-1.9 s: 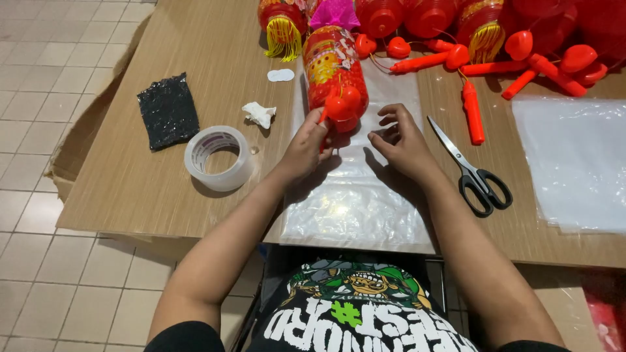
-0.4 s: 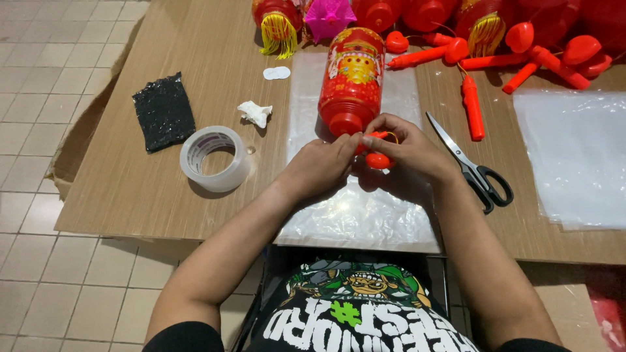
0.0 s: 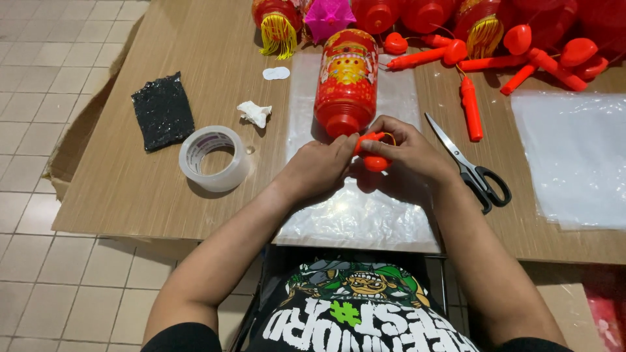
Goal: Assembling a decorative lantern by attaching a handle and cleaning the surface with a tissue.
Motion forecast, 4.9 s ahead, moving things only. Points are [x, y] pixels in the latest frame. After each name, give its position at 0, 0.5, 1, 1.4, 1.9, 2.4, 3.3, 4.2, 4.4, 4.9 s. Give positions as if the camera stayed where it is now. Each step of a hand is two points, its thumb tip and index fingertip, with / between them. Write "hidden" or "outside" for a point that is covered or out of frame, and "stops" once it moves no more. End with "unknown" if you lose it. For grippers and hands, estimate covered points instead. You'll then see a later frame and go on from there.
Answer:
red floral lantern: [347, 80] [347, 80] [347, 80] [347, 80] [347, 82] [331, 78] [379, 134] [414, 91] [403, 86] [399, 87]
red plastic handle tube: [362, 144] [362, 143] [363, 142] [363, 142] [357, 131] [285, 90] outside [319, 106] stops
left hand: [344, 167]/[358, 139] [342, 172]/[359, 136] [346, 168]/[359, 133] [350, 168]/[363, 132] [345, 156]/[351, 123] [289, 115]/[284, 82] [382, 7]/outside [319, 110]/[330, 106] [321, 118]/[333, 110] [321, 113]/[326, 115]
right hand: [362, 149]/[363, 140] [360, 143]/[362, 137] [361, 142]/[365, 137] [358, 145]/[364, 140] [418, 93]/[397, 111] [378, 129]/[383, 115] [382, 163]/[364, 120] [385, 83]/[422, 63] [371, 87]/[416, 54] [362, 73]/[378, 53]

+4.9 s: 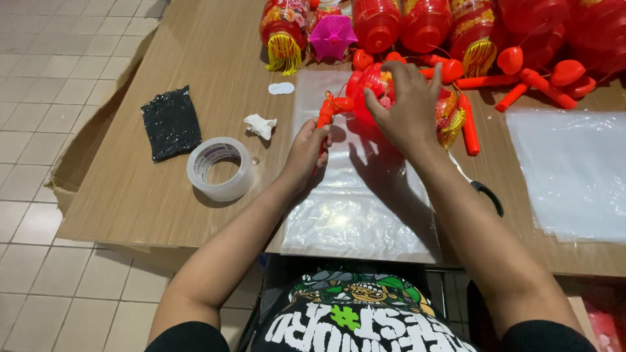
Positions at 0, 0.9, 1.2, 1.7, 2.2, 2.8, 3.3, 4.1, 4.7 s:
red plastic handle tube: [324, 122] [343, 140] [344, 140] [335, 134] [340, 131] [339, 140] [339, 139] [343, 137] [358, 146]
left hand: [326, 127]/[330, 128] [339, 156]/[341, 137] [351, 157]/[342, 129] [331, 147]/[327, 136] [340, 140]/[337, 132] [343, 159]/[336, 144] [344, 152]/[333, 145] [338, 153]/[335, 142] [357, 146]/[354, 158]
right hand: [365, 90]/[380, 72] [349, 123]/[347, 130] [360, 122]/[365, 117] [364, 120]/[364, 124] [344, 137]/[343, 135] [350, 131]/[348, 122] [352, 129]/[349, 121] [355, 124]/[349, 125] [365, 122]/[369, 147]

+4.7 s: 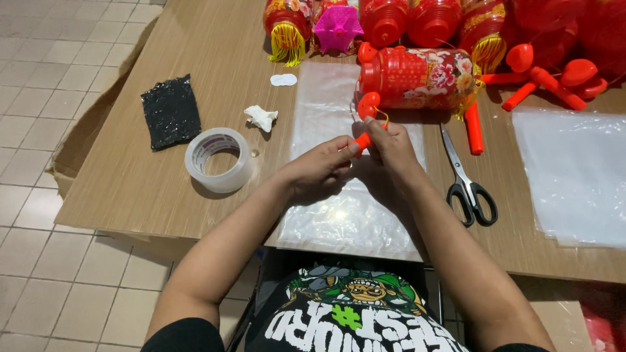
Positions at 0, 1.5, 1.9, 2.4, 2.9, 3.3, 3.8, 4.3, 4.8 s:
red plastic handle tube: [360, 143] [356, 144] [354, 147] [361, 140] [350, 146] [360, 137] [359, 140] [341, 155] [357, 141]
left hand: [359, 143]/[355, 155] [354, 158]/[359, 136] [356, 160]/[366, 157] [370, 152]/[363, 130] [364, 133]/[367, 138] [370, 146]/[365, 135] [374, 149]/[365, 133] [361, 133]/[363, 146] [374, 156]/[362, 139]

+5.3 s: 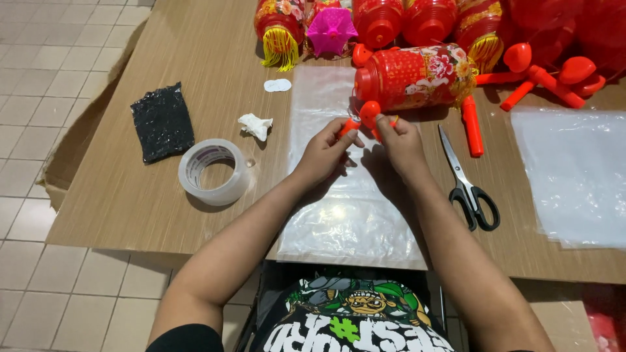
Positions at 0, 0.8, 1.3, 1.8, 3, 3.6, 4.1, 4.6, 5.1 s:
red plastic handle tube: [347, 128] [316, 110] [322, 114] [334, 123] [328, 109] [325, 114] [332, 121] [334, 121] [336, 124]
blue and white battery: hidden [368, 142] [425, 105] [469, 108] [457, 114] stops
blue and white battery: hidden hidden hidden hidden hidden [425, 104] [474, 109] [469, 117] [466, 120]
left hand: [355, 131]/[360, 127] [356, 134]/[362, 131] [338, 115]/[328, 103] [348, 128]/[338, 114] [355, 143]/[371, 134] [325, 125]/[337, 102] [329, 132]/[342, 110] [332, 134]/[346, 112] [336, 135]/[345, 108]
right hand: [377, 116]/[379, 138] [375, 113]/[351, 130] [406, 104]/[417, 98] [457, 113]/[465, 114] [378, 108]/[354, 128] [407, 105]/[416, 98] [457, 118]/[468, 110] [456, 122]/[463, 117] [414, 109]/[424, 110]

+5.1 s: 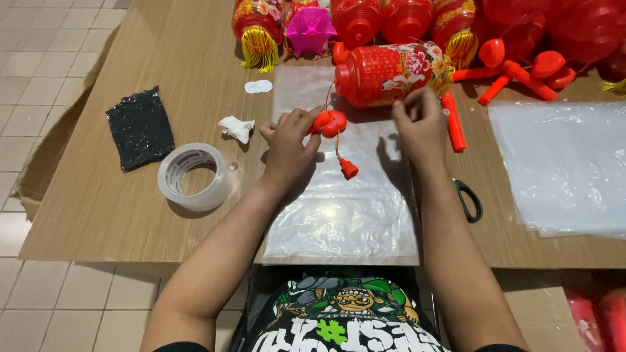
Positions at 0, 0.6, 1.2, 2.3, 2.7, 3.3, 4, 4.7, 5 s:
red plastic handle tube: [317, 124] [316, 124] [336, 144] [329, 139] [324, 133] [329, 136] [333, 139] [324, 153] [314, 161]
left hand: [317, 135]/[325, 108] [325, 131]/[318, 115] [342, 156]/[340, 138] [340, 145]/[339, 121] [336, 140]/[334, 115] [337, 145]/[337, 121] [337, 148]/[345, 130] [332, 150]/[343, 147] [323, 152]/[337, 158]
right hand: [393, 107]/[402, 107] [339, 154]/[342, 142] [359, 114]/[370, 114] [356, 118]/[357, 114] [356, 123]/[357, 109] [346, 121]/[351, 106] [341, 133]/[341, 118] [340, 145]/[341, 139] [336, 150]/[337, 149]

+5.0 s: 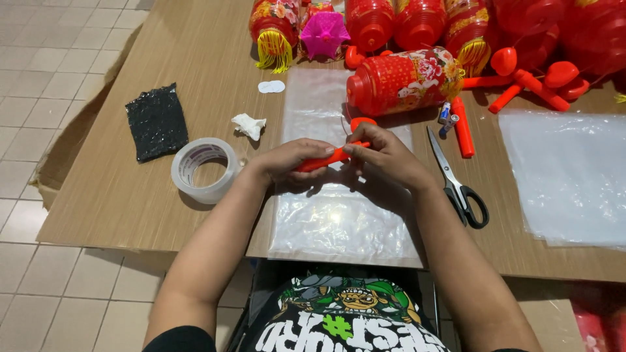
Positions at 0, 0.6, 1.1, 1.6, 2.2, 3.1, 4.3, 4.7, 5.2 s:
red plastic handle tube: [323, 159] [337, 151] [343, 144] [342, 141] [341, 138] [343, 142] [341, 140] [342, 130] [354, 119]
left hand: [331, 151]/[345, 158] [344, 151]/[353, 148] [349, 151]/[353, 131] [350, 148]/[353, 125] [346, 148]/[350, 127] [350, 151]/[354, 130] [347, 150]/[349, 130] [345, 142]/[341, 119] [278, 129]/[277, 122]
right hand: [344, 150]/[346, 149] [351, 143]/[351, 139] [362, 122]/[355, 127] [364, 120]/[365, 141] [358, 123]/[352, 126] [356, 125]/[355, 135] [354, 128]/[351, 126] [349, 127]/[358, 103] [380, 106]/[382, 103]

